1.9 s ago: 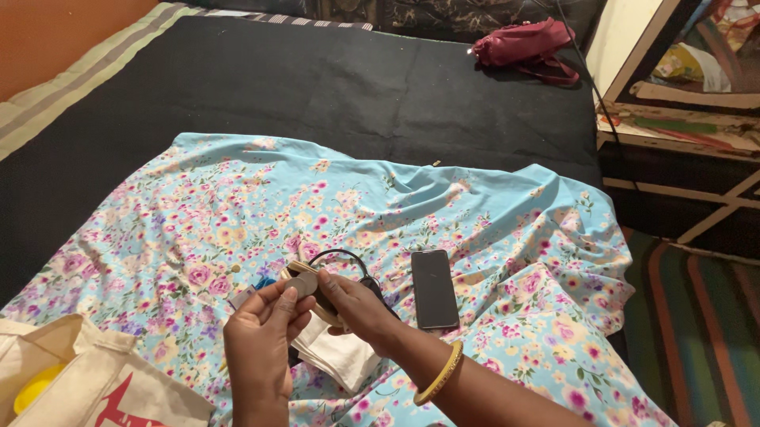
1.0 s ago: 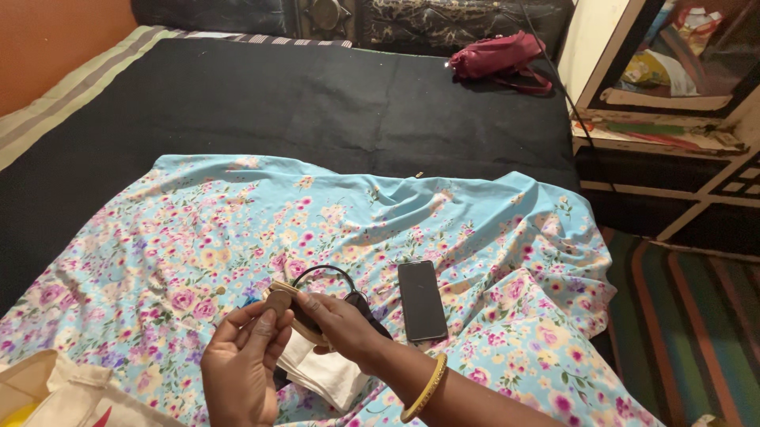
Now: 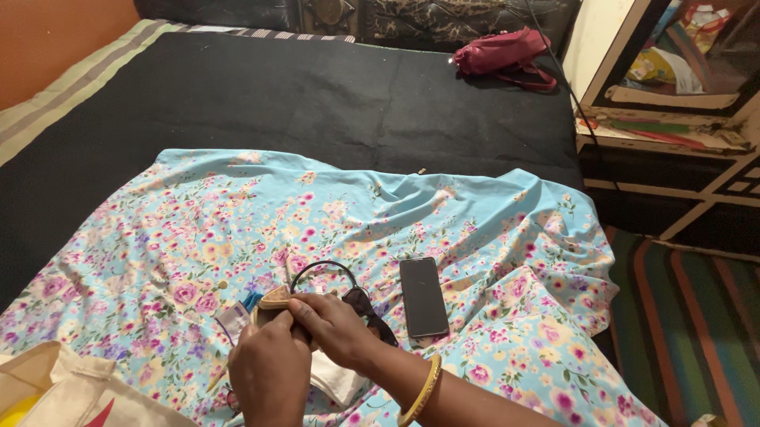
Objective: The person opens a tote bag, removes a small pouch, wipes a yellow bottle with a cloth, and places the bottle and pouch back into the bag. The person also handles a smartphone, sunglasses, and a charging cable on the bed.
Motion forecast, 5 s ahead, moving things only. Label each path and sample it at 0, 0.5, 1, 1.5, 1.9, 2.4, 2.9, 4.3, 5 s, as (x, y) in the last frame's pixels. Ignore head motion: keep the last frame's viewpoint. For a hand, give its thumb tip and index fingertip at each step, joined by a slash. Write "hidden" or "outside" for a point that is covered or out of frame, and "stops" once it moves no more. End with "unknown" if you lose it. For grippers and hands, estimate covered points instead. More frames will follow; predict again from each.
small brown zip pouch: (280, 311) (274, 313) (275, 315) (274, 316) (275, 318) (289, 323) (291, 323) (288, 308) (295, 287)
left hand: (295, 325)/(292, 323) (291, 323)/(286, 333) (295, 325)/(292, 331) (310, 334)/(303, 336) (305, 328)/(297, 326) (273, 314)/(268, 309) (265, 316)/(263, 308) (305, 324)/(287, 312) (313, 324)/(312, 298)
right hand: (292, 304)/(287, 304) (287, 312)/(286, 304) (291, 313)/(290, 303) (293, 314)/(290, 303) (295, 309)/(287, 310) (303, 292)/(287, 310) (304, 293)/(286, 312) (304, 290)/(287, 309) (323, 261)/(279, 280)

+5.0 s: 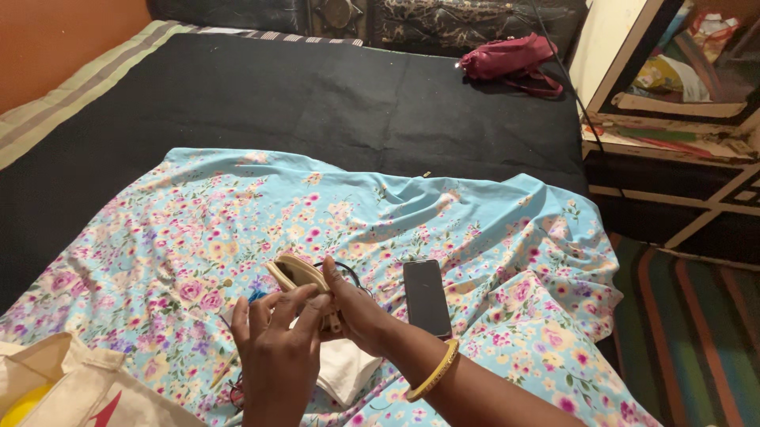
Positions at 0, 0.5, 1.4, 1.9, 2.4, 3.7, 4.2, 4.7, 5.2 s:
small brown zip pouch: (303, 285) (289, 287) (284, 308) (281, 311) (281, 312) (272, 312) (265, 311) (268, 310) (268, 304)
left hand: (319, 321)/(319, 295) (316, 325)/(308, 296) (293, 299)/(283, 301) (270, 298)/(260, 307) (279, 297)/(269, 303) (255, 299)/(244, 309) (211, 299)/(213, 308) (205, 303)/(209, 308) (221, 305)/(214, 291)
right hand: (331, 260)/(287, 277) (322, 266)/(280, 295) (291, 314)/(289, 294) (290, 313)/(288, 289) (290, 304)/(292, 297) (279, 309)/(272, 295) (284, 307)/(274, 299) (287, 307)/(281, 300) (293, 280)/(296, 245)

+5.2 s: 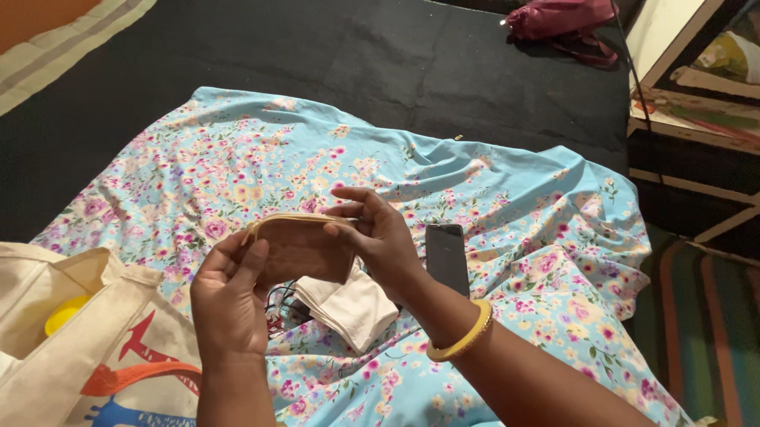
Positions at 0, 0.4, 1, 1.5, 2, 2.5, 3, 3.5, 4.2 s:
small brown zip pouch: (303, 249) (284, 255) (238, 267) (218, 278) outside outside outside outside outside
cream canvas tote bag: (97, 344) (97, 344) (97, 344) (97, 344) outside outside outside outside outside
left hand: (257, 245)/(250, 232) (270, 265)/(237, 237) (232, 275)/(185, 246) (229, 294)/(188, 257) outside outside outside outside outside
right hand: (329, 228)/(333, 194) (316, 230)/(322, 190) (287, 272)/(290, 222) (261, 278)/(259, 240) (113, 302)/(113, 280) (24, 401)/(46, 383) (43, 396)/outside outside outside

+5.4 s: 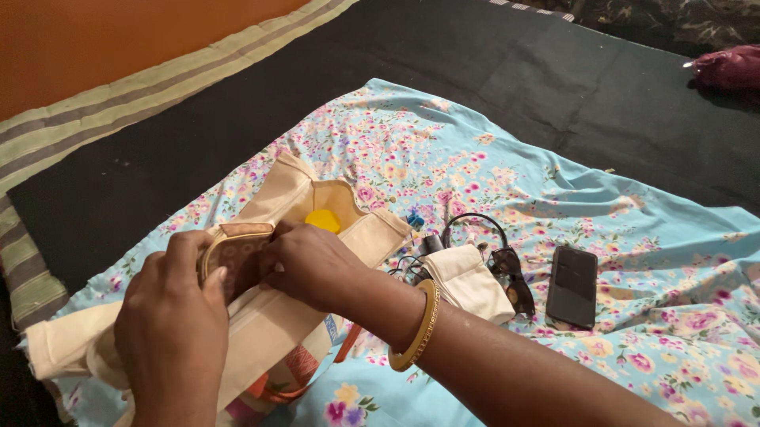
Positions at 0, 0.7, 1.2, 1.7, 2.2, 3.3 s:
small brown zip pouch: (235, 261) (233, 271) (241, 275) hidden hidden hidden
cream canvas tote bag: (255, 314) (255, 319) (262, 318) (263, 318) (244, 325) (236, 316)
left hand: (223, 277)/(201, 242) (209, 283)/(209, 246) (212, 276)/(224, 254) (242, 278)/(246, 278) (182, 334)/(172, 330) (183, 318)/(167, 307)
right hand: (268, 285)/(265, 277) (272, 278)/(268, 279) (277, 272)/(267, 269) (269, 276)/(263, 273) (272, 281)/(260, 270) (201, 319)/(192, 310)

